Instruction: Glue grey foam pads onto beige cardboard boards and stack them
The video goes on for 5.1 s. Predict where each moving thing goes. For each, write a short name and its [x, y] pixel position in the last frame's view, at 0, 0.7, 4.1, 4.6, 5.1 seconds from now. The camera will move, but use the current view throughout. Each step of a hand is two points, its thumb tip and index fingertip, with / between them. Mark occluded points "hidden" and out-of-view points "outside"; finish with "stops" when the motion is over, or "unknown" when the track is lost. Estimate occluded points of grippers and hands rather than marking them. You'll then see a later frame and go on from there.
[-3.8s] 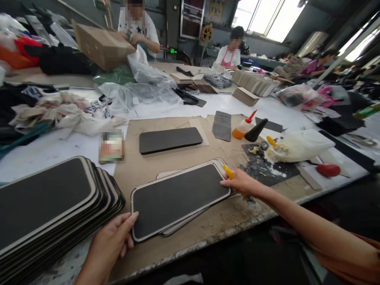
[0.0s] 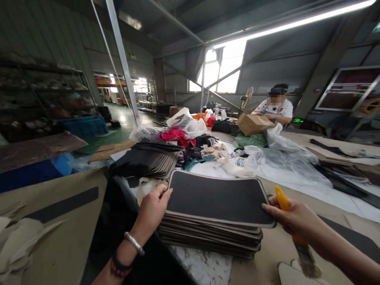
beige board with grey foam pad: [217, 199] [203, 201] hidden hidden [213, 201]
yellow-handled glue brush: [294, 230] [279, 231] hidden hidden hidden
beige cardboard board: [300, 277] [300, 277] [300, 277] [300, 277] outside
right hand: [260, 205]/[267, 207] [248, 211]/[260, 214] unknown

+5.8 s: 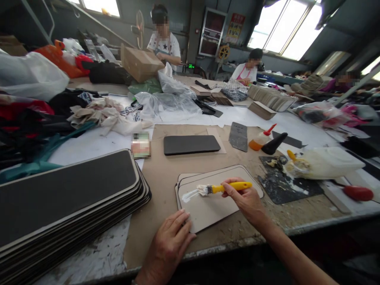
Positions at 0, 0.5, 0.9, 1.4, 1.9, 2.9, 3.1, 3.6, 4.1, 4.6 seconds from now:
yellow-handled glue brush: [224, 188] [265, 177] [246, 199] [231, 224] [288, 202] [224, 221] [230, 207] [218, 187] [266, 174] [243, 200]
left hand: [191, 232]/[193, 224] [190, 233]/[192, 224] [191, 232]/[193, 222] [190, 233]/[191, 225] [191, 235]/[188, 221] [189, 228]/[192, 223] [189, 229]/[192, 223] [189, 231]/[192, 224] [183, 232]/[189, 225] [184, 233]/[189, 225]
right hand: [224, 184]/[223, 185] [264, 173]/[263, 176] [243, 199]/[238, 197] [231, 222]/[228, 221] [284, 199]/[281, 199] [221, 223]/[216, 220] [229, 206]/[227, 204] [219, 185]/[216, 185] [266, 172]/[264, 174] [247, 197]/[242, 196]

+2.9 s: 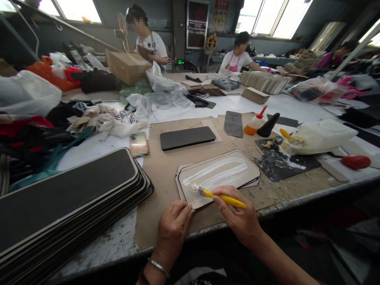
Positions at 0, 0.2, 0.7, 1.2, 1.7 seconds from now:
yellow-handled glue brush: [218, 197] [225, 186] [213, 170] [260, 153] [237, 178]
right hand: [216, 200]/[212, 197] [224, 185]/[222, 184] [213, 168]/[211, 169] [259, 151]/[258, 154] [239, 174]/[236, 176]

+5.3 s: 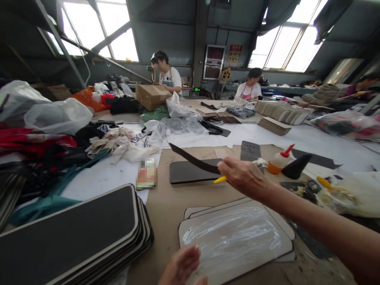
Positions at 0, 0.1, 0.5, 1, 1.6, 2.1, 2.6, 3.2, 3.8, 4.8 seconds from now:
yellow-handled glue brush: [237, 172] [248, 200] outside outside [281, 221] [282, 223] [281, 222] [281, 225] [284, 221] [283, 225]
beige cardboard board: [235, 239] [235, 239] [235, 239] [235, 239] [235, 239] [237, 242] [241, 249] [240, 252] [236, 251] [233, 257]
grey foam pad: [199, 162] [195, 186] [209, 271] outside [232, 241] [232, 239] [231, 243] [230, 245] [230, 244] [224, 251]
right hand: [224, 167]/[222, 171] [229, 198]/[225, 199] outside outside [268, 221]/[272, 223] [269, 222]/[270, 223] [272, 224]/[276, 225] [273, 227]/[274, 226] [267, 223]/[280, 230] [267, 228]/[282, 232]

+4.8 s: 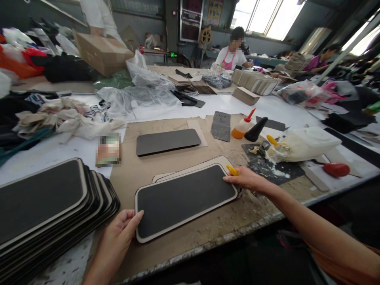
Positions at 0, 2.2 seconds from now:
yellow-handled glue brush: [236, 174] [105, 172]
beige cardboard board: [185, 201] outside
grey foam pad: [184, 200] outside
right hand: [223, 179]/[234, 180] [68, 177]/[77, 178]

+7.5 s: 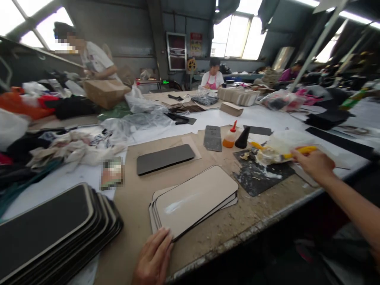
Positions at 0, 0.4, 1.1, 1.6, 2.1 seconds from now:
yellow-handled glue brush: [292, 154] [264, 162] [207, 180] [236, 173] [178, 245]
beige cardboard board: [196, 200] [194, 201] [189, 204] [192, 203] [188, 204]

